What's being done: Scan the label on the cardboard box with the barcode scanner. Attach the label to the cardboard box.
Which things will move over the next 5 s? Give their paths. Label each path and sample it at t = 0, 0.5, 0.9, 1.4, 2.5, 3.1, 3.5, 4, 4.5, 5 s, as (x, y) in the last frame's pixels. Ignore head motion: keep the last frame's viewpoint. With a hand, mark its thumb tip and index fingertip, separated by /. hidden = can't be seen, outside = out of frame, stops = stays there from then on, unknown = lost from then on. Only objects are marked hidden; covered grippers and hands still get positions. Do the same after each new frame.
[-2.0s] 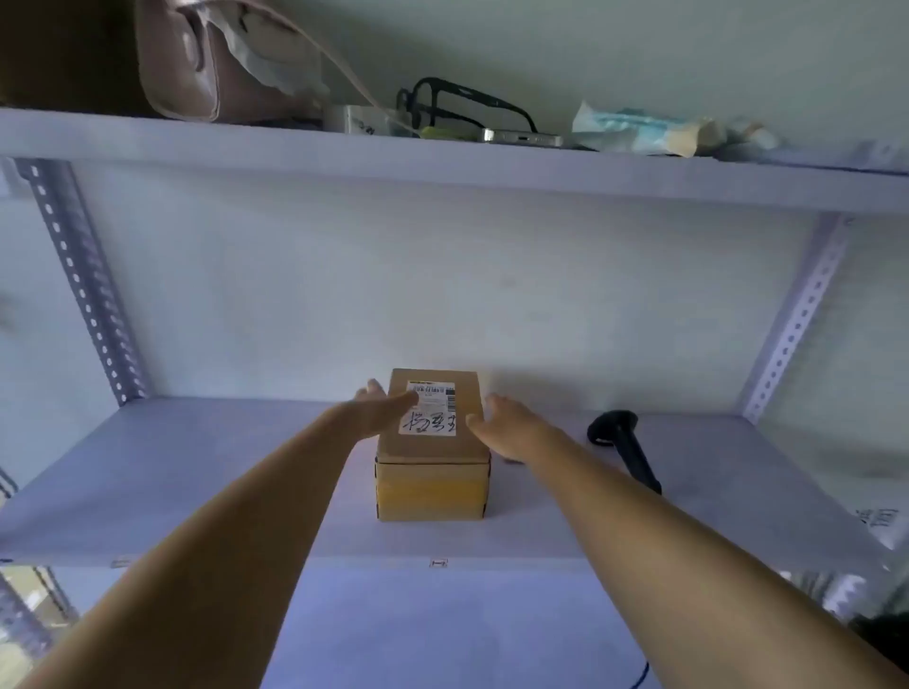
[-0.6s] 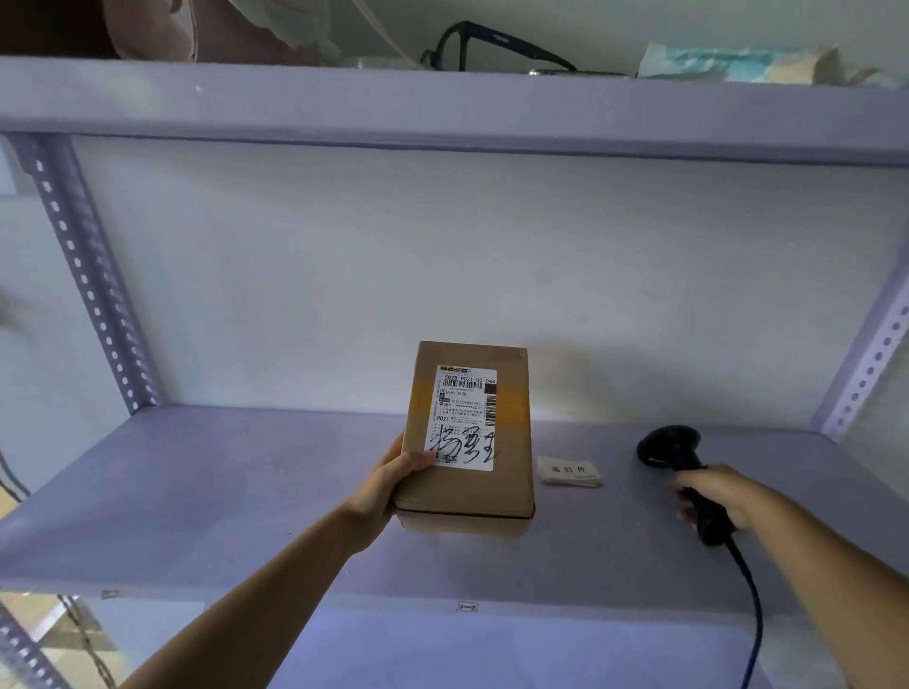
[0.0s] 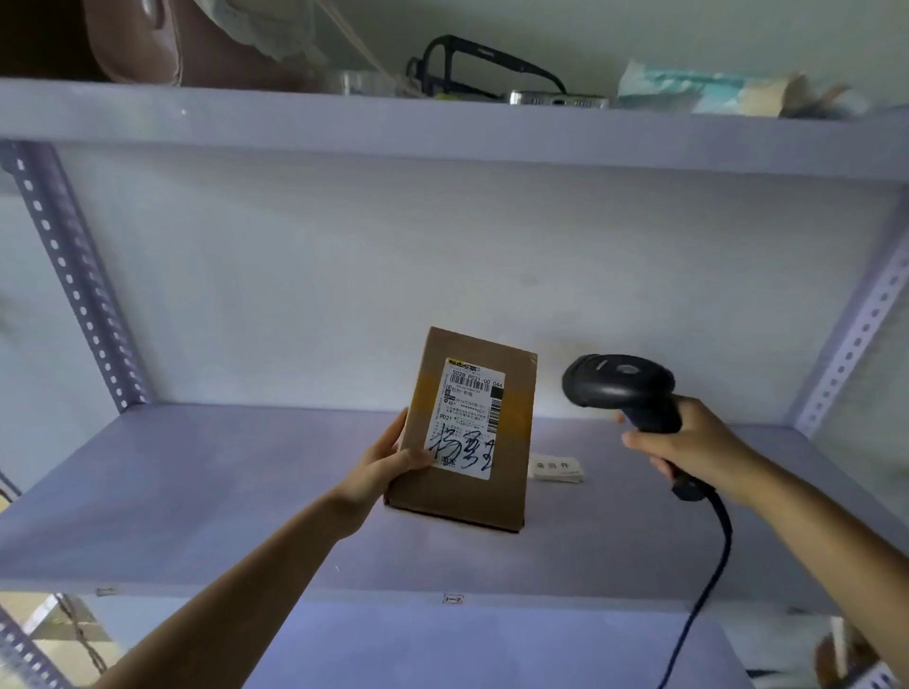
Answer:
cardboard box: (463, 429) (477, 433) (475, 433) (467, 432) (460, 435) (469, 461) (470, 466) stops
black barcode scanner: (642, 406) (590, 433) (582, 439) (640, 433) hidden (665, 474) stops
white return label sticker: (555, 466) (555, 466) (555, 466) (555, 466) (555, 466) (549, 434) (545, 411) (540, 380) (466, 413) (457, 429)
left hand: (436, 457)/(441, 411) (446, 461)/(446, 402) (445, 463)/(443, 402) (440, 461)/(444, 407) (431, 453)/(438, 424) (438, 462)/(445, 467) (439, 465)/(445, 470) (438, 466)/(442, 478) (422, 437)/(410, 420) (449, 431)/(456, 441)
right hand: (627, 441)/(622, 429) (608, 466)/(597, 462) (604, 467)/(595, 468) (631, 457)/(637, 428) (614, 449)/(629, 417) (540, 470)/(542, 471) (559, 465)/(554, 469) (541, 375)/(539, 376) (470, 418)/(467, 415) (476, 422)/(468, 421)

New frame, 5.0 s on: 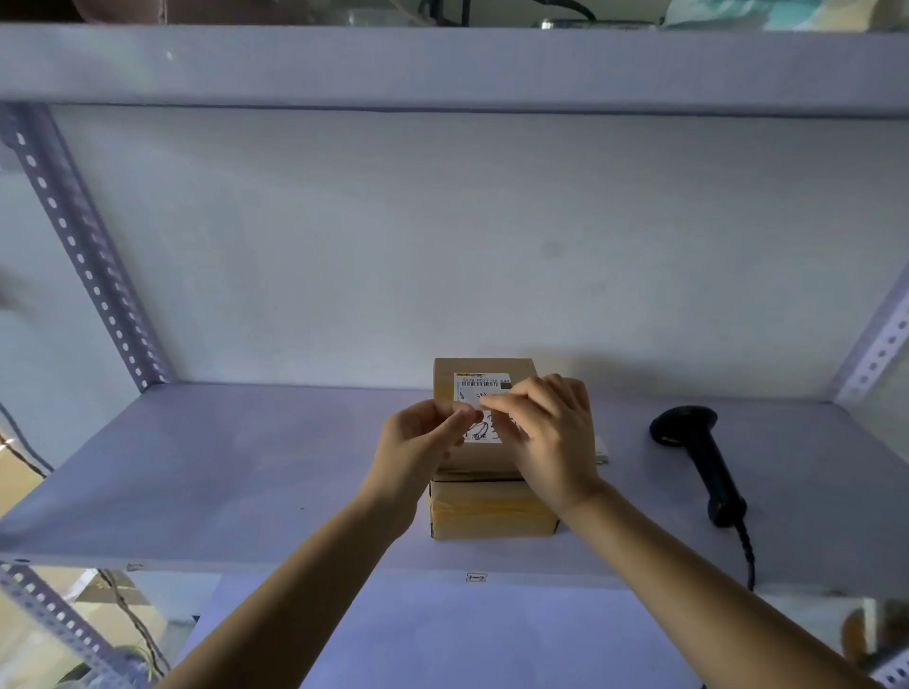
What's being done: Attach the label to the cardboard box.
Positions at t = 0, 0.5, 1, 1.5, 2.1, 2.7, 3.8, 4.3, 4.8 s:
white return label sticker: (480, 408) (489, 403) (483, 405) (492, 409) (495, 385) (493, 371) (493, 353) (485, 348) (484, 363)
white label backing paper: hidden hidden hidden (468, 427) (331, 472) hidden (335, 473) stops
left hand: (470, 410)/(478, 419) (488, 406)/(492, 420) (481, 407)/(483, 416) (459, 428)/(458, 432) (318, 474)/(319, 482) (472, 390)/(496, 391) (470, 375)/(473, 381) (460, 349)/(456, 368) (468, 362)/(455, 378)
right hand: (498, 399)/(491, 398) (503, 398)/(500, 396) (484, 415)/(473, 406) (502, 401)/(499, 410) (527, 376)/(523, 383) (514, 373)/(512, 382) (516, 360)/(517, 369) (516, 345)/(514, 363) (507, 361)/(515, 374)

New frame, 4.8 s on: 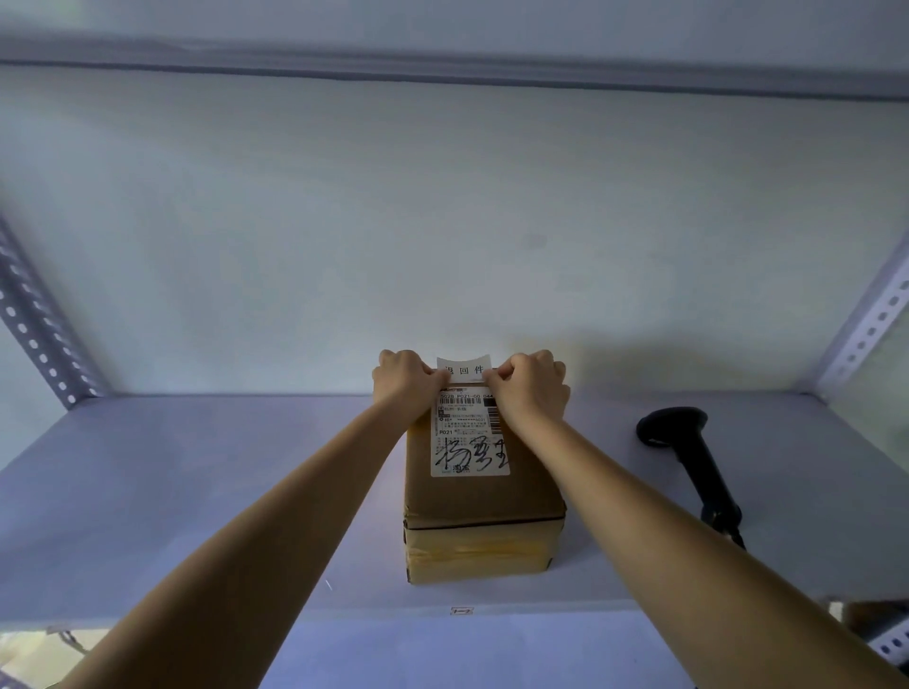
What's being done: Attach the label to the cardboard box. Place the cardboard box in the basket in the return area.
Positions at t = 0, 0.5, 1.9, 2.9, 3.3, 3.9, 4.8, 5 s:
cardboard box: (480, 475) (480, 475) (481, 446) (474, 478) (473, 469) (473, 481) stops
white return label sticker: (464, 369) (465, 371) (469, 347) (476, 367) (475, 356) (465, 376) stops
left hand: (446, 367)/(433, 385) (441, 370)/(431, 383) (453, 417)/(445, 401) (449, 471)/(407, 407) (451, 456)/(416, 402) (456, 432)/(444, 434) (449, 405)/(405, 366) (450, 380)/(434, 356)
right hand: (490, 366)/(499, 379) (489, 367)/(498, 376) (504, 400)/(504, 382) (516, 458)/(541, 406) (512, 444)/(535, 395) (501, 420)/(501, 413) (495, 412)/(497, 414) (496, 411)/(501, 410)

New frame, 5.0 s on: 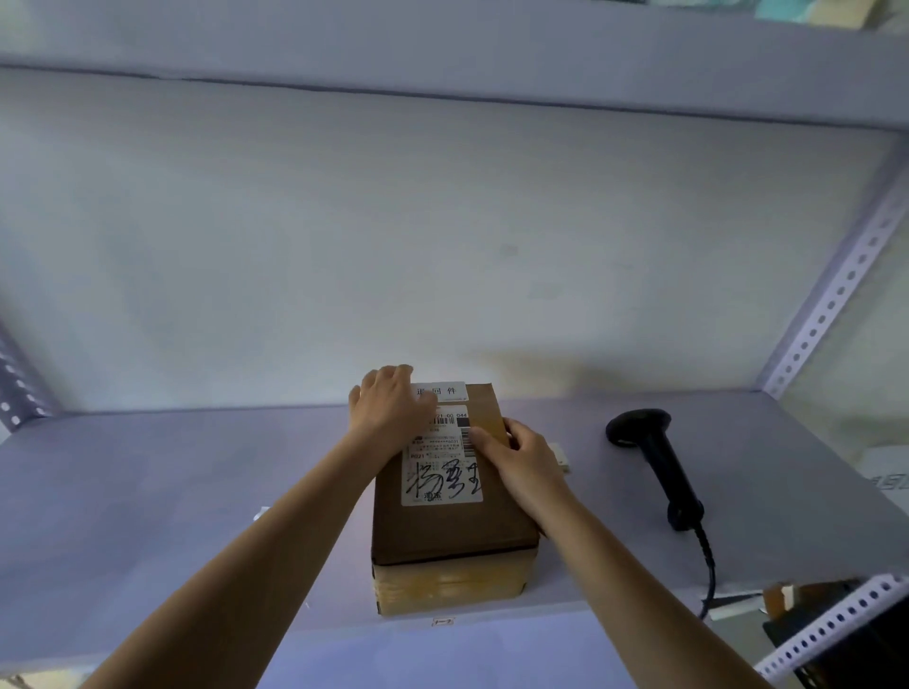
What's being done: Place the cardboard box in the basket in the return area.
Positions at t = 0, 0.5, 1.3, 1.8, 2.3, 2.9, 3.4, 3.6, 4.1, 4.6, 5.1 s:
cardboard box: (452, 496) (449, 495) (447, 496) (449, 496) (448, 498) (447, 494) (496, 480) (588, 497) outside hidden outside
white return label sticker: (440, 392) (438, 392) (439, 392) (440, 392) (439, 393) (436, 395) (498, 373) (600, 383) outside hidden outside
left hand: (425, 391)/(408, 367) (407, 391)/(418, 387) (408, 378)/(419, 384) (409, 375)/(417, 379) (403, 385)/(411, 375) (419, 454)/(423, 464) (470, 453)/(469, 428) (562, 463)/(543, 435) outside outside outside
right hand: (472, 422)/(476, 420) (472, 427)/(475, 426) (471, 428)/(479, 424) (470, 428)/(477, 426) (473, 426)/(478, 424) (470, 427)/(475, 426) (534, 429)/(537, 423) (637, 456)/(639, 441) outside unknown

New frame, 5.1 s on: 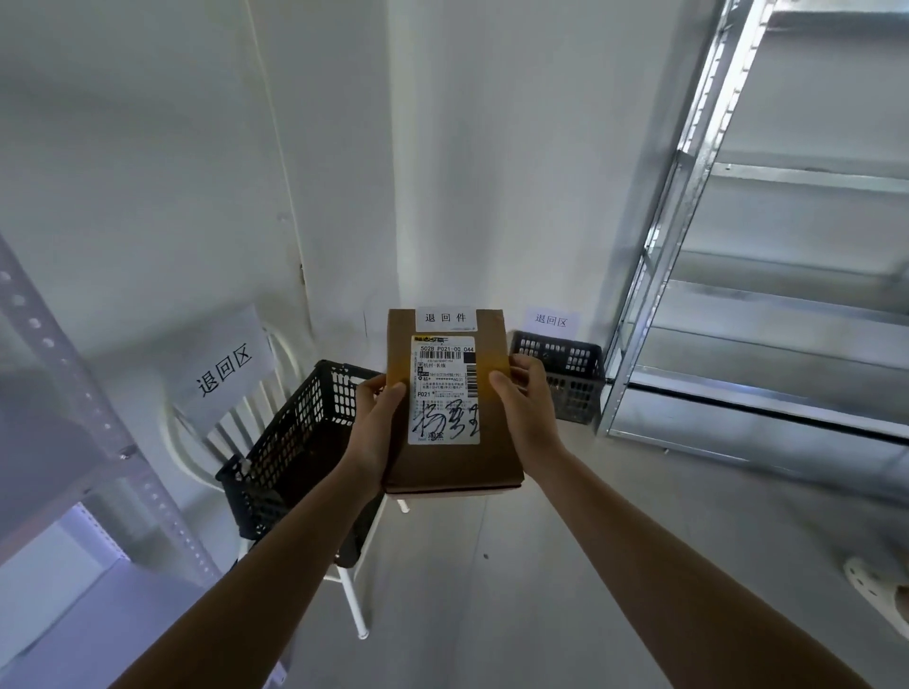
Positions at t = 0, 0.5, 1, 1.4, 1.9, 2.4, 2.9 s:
cardboard box: (452, 402) (417, 357) (389, 361) (346, 359) (334, 391) (339, 446) (331, 455)
white return label sticker: (446, 318) (404, 293) (367, 303) (318, 317) (299, 367) (304, 431) (298, 440)
left hand: (401, 386)/(397, 382) (377, 348)/(371, 350) (351, 359)/(344, 361) (313, 362)/(304, 365) (312, 404)/(301, 412) (319, 460)/(314, 466) (313, 467)/(304, 477)
right hand: (490, 373)/(500, 359) (448, 330)/(455, 317) (413, 334)/(417, 323) (360, 334)/(362, 328) (338, 370)/(335, 362) (340, 423)/(334, 421) (333, 435)/(328, 431)

